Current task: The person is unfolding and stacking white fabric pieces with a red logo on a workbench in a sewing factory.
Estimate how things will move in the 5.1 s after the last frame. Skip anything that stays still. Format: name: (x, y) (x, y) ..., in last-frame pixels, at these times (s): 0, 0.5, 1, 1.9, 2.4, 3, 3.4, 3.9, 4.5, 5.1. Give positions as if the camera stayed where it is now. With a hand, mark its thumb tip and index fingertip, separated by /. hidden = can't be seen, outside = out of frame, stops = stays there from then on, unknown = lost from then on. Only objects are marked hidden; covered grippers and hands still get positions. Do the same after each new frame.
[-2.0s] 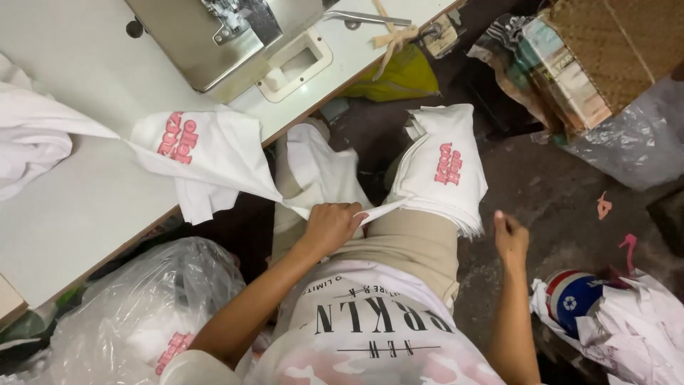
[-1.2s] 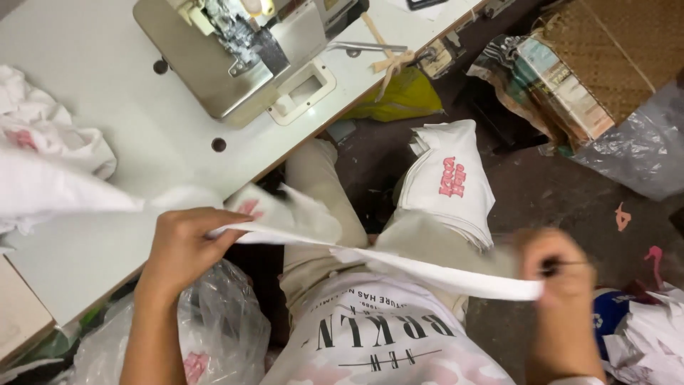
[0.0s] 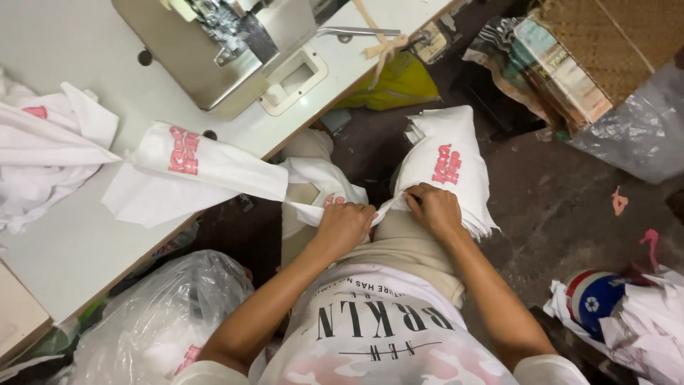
black thread snips: (525, 216) (439, 217) (631, 152) (441, 208) (437, 243) (628, 211) (500, 227) (399, 226) (681, 187) (504, 220)
white fabric piece with red logo: (324, 190) (343, 218) (503, 180) (448, 167) (448, 167) (448, 167) hidden hidden hidden hidden
white fabric piece with red logo: (192, 173) (176, 182) (352, 195) (340, 202) (362, 249) (509, 133) (443, 171) (443, 171) (443, 171) hidden
white fabric piece with red logo: hidden hidden (156, 225) (219, 193) (207, 202) (362, 162) (329, 196) (321, 203) (533, 163) (438, 174)
white fabric piece with red logo: hidden hidden hidden hidden hidden (185, 195) (196, 188) (196, 188) (340, 183) (333, 188)
white fabric piece with red logo: hidden hidden hidden hidden hidden hidden hidden hidden (170, 195) (212, 186)
left hand: (374, 214)/(365, 221) (240, 208)/(247, 189) (301, 152)/(317, 142) (375, 223)/(368, 225) (336, 246)/(342, 239) (346, 176)/(345, 176) (361, 223)/(355, 225) (363, 239)/(361, 245) (306, 155)/(310, 152) (352, 219)/(350, 224)
right hand: (406, 195)/(407, 193) (413, 243)/(421, 239) (597, 127)/(602, 127) (427, 208)/(426, 195) (417, 263)/(409, 252) (589, 187)/(606, 173) (490, 214)/(496, 215) (381, 246)/(365, 221) (635, 149)/(653, 148) (494, 205)/(494, 204)

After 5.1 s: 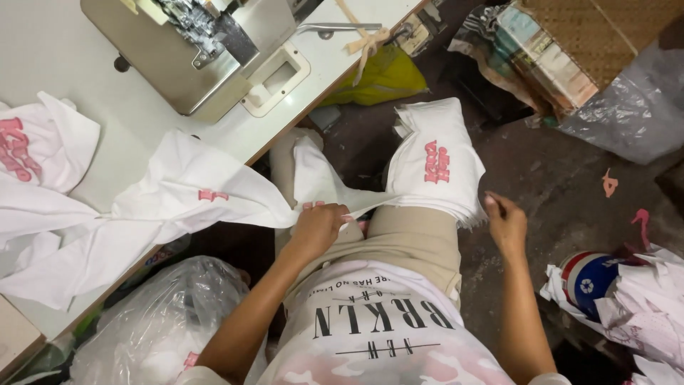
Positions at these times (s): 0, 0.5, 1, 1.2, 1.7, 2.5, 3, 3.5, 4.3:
black thread snips: (500, 210) (402, 218) (499, 252) (604, 188) (598, 190) (409, 200) (576, 144) (550, 203) (402, 219)
white fabric piece with red logo: (326, 187) (331, 208) (397, 252) (475, 226) (498, 117) (436, 144) (436, 144) (436, 144) hidden
white fabric piece with red logo: (203, 187) (203, 187) (262, 220) (310, 225) (323, 142) (341, 209) (459, 198) (479, 130) (436, 163)
white fabric piece with red logo: hidden hidden (102, 260) (161, 253) (193, 191) (232, 204) (288, 222) (338, 162) (324, 214)
white fabric piece with red logo: hidden hidden hidden hidden hidden hidden (119, 262) (218, 194) (248, 209)
left hand: (347, 218)/(346, 223) (369, 232)/(364, 240) (251, 236)/(252, 232) (271, 185)/(276, 181) (340, 167)/(338, 163) (354, 240)/(357, 241) (243, 181)/(242, 182) (337, 203)/(331, 210) (361, 250)/(366, 254)
right hand: (489, 195)/(489, 194) (390, 240)/(363, 207) (474, 285)/(477, 279) (560, 205)/(576, 202) (575, 166)/(585, 173) (386, 211)/(376, 202) (531, 139)/(538, 135) (524, 188)/(535, 180) (380, 237)/(364, 222)

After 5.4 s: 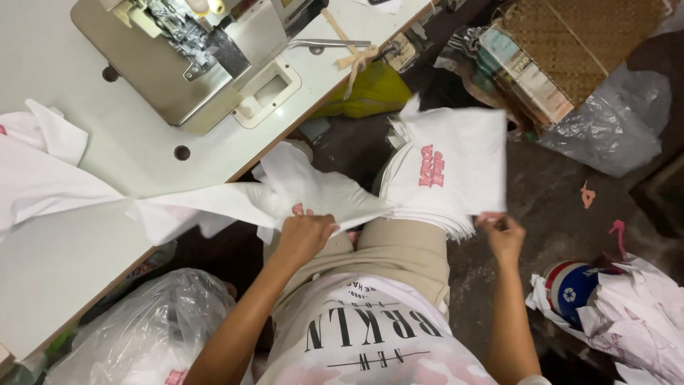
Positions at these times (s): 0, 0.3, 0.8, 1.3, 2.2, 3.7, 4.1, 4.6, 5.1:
black thread snips: (500, 225) (455, 206) (413, 255) (664, 193) (408, 208) hidden (535, 220) (416, 217) (489, 266)
white fabric piece with red logo: (449, 163) (427, 179) (427, 179) (427, 179) hidden hidden hidden hidden hidden
white fabric piece with red logo: (315, 192) (305, 201) (325, 244) (543, 150) (423, 185) (423, 185) hidden hidden hidden
white fabric piece with red logo: (198, 211) (207, 215) (202, 237) (351, 169) (317, 201) (558, 136) (475, 136) (434, 168) (434, 168)
white fabric piece with red logo: hidden hidden hidden (128, 181) (195, 195) (389, 154) (337, 159) (310, 202) (380, 277)
white fabric piece with red logo: hidden hidden hidden hidden hidden (187, 200) (207, 190) (210, 206) (216, 223)
left hand: (333, 227)/(328, 230) (343, 240)/(342, 239) (338, 278)/(347, 266) (315, 168)/(309, 167) (354, 240)/(349, 245) (335, 146)/(346, 143) (336, 200)/(342, 196) (351, 240)/(353, 241) (299, 269)/(309, 259)
right hand: (478, 216)/(485, 216) (441, 201)/(443, 191) (394, 280)/(392, 274) (625, 159)/(637, 153) (400, 208)/(398, 202) (646, 186)/(633, 180) (513, 202)/(519, 205) (402, 216)/(401, 205) (471, 305)/(473, 294)

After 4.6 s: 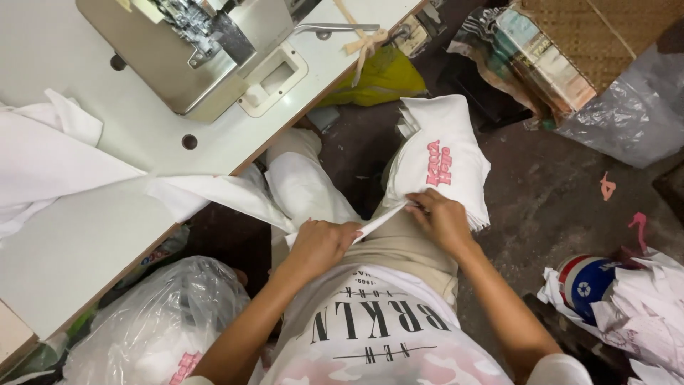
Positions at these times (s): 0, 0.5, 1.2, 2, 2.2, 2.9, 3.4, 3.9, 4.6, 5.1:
black thread snips: (422, 210) (496, 261) (561, 203) (390, 219) (425, 237) outside (516, 221) (410, 194) (394, 208) (492, 231)
white fabric piece with red logo: (310, 195) (373, 274) (488, 117) (436, 169) (436, 169) (436, 169) hidden hidden hidden hidden
white fabric piece with red logo: (214, 198) (219, 215) (347, 164) (310, 207) (329, 238) (533, 121) (429, 162) stops
white fabric piece with red logo: hidden hidden (172, 175) (197, 180) (189, 192) (352, 156) (329, 194) (316, 200) (318, 210) (387, 238)
white fabric piece with red logo: hidden hidden hidden hidden hidden (134, 159) (172, 167) (172, 167) (165, 180) (191, 189)
left hand: (355, 232)/(357, 234) (300, 262)/(311, 251) (328, 187)/(338, 177) (354, 234)/(352, 239) (293, 243)/(303, 240) (348, 151)/(331, 154) (351, 218)/(348, 220) (362, 228)/(358, 234) (142, 159)/(130, 182) (223, 215)/(220, 212)
right hand: (408, 208)/(407, 197) (476, 301)/(479, 289) (536, 184)/(546, 183) (372, 239)/(353, 212) (401, 264)/(401, 258) (666, 149)/(669, 155) (503, 207)/(505, 215) (390, 202)/(381, 192) (378, 225)/(372, 225) (463, 251)/(476, 256)

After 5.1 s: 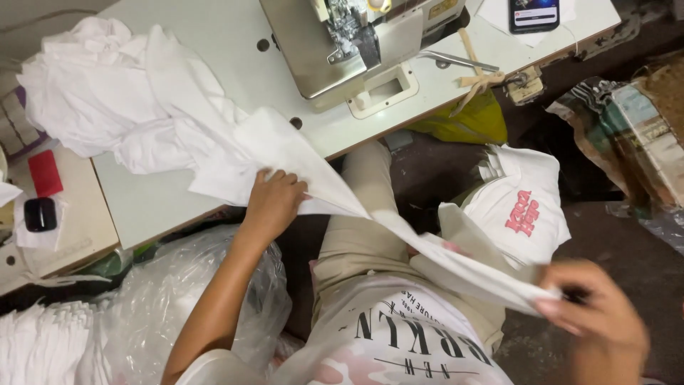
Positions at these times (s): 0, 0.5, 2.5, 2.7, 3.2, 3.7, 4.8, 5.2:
black thread snips: (575, 294) hidden hidden outside (575, 303) (478, 242) outside outside
white fabric piece with red logo: (470, 262) (647, 248) (548, 167) (548, 167) hidden hidden hidden hidden
white fabric piece with red logo: (283, 166) (440, 208) (602, 263) outside (553, 192) stops
white fabric piece with red logo: hidden (299, 135) (442, 218) (485, 175) (402, 201) (407, 213) (576, 268) (632, 183)
white fabric piece with red logo: hidden hidden (236, 154) (260, 162) (256, 156) (256, 156) (452, 211) (422, 166)
white fabric piece with red logo: hidden hidden hidden hidden hidden hidden (276, 182) (312, 152)
left hand: (304, 196)/(302, 193) (452, 165)/(444, 161) (445, 169)/(423, 170) (466, 175)/(437, 177) (413, 244)/(410, 246) (428, 259)/(421, 264) (398, 165)/(411, 153) (440, 182)/(448, 175)
right hand: (537, 305)/(548, 314) outside outside outside (558, 284)/(568, 296) (451, 246)/(444, 231) (670, 256)/outside outside

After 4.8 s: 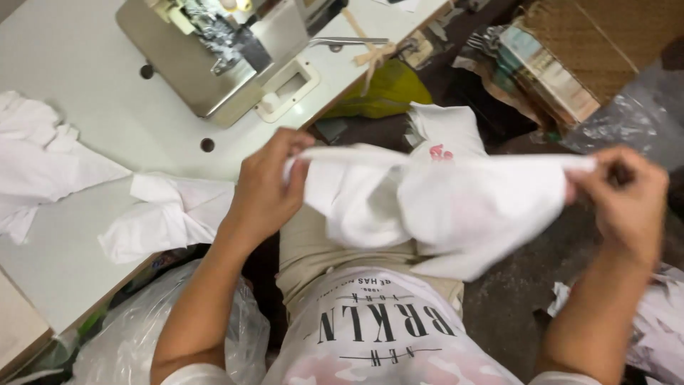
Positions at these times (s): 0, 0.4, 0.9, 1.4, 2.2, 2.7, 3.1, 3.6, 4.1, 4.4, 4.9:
black thread snips: (620, 174) (621, 207) (495, 214) (447, 193) (591, 284) outside (516, 230) (420, 208) (611, 230) (558, 230) (524, 230)
white fabric piece with red logo: (486, 209) (515, 116) (446, 160) (446, 160) (446, 160) (446, 160) hidden hidden hidden hidden hidden
white fabric piece with red logo: (353, 192) (321, 155) (323, 195) (322, 205) (456, 260) (523, 112) (447, 166) (450, 161) (450, 161) (450, 161) hidden
white fabric piece with red logo: (171, 216) (214, 172) (230, 200) (234, 206) (313, 236) (378, 164) (329, 187) (332, 205) (475, 244) (546, 132) (446, 168)
white fabric piece with red logo: hidden hidden hidden hidden (138, 208) (220, 183) (233, 191) (251, 201) (317, 231) (369, 160) (340, 205)
white fabric piece with red logo: hidden hidden hidden hidden hidden hidden hidden hidden (126, 204) (185, 188) (194, 206)
left hand: (300, 160)/(309, 145) (356, 163)/(361, 155) (364, 235)/(365, 231) (366, 238)/(362, 249) (283, 242)/(290, 240) (359, 155)/(346, 153) (356, 227)/(353, 227) (373, 249)/(374, 254) (289, 210)/(295, 207) (364, 154)/(336, 162) (363, 231)/(356, 234)
right hand: (570, 170)/(590, 168) (593, 185)/(606, 180) (483, 208)/(486, 199) (424, 200)/(414, 178) (553, 317)/(544, 321) (639, 165)/(656, 165) (495, 221)/(512, 227) (403, 211)/(398, 207) (592, 254)/(582, 234) (669, 178)/(673, 167) (505, 218)/(513, 221)

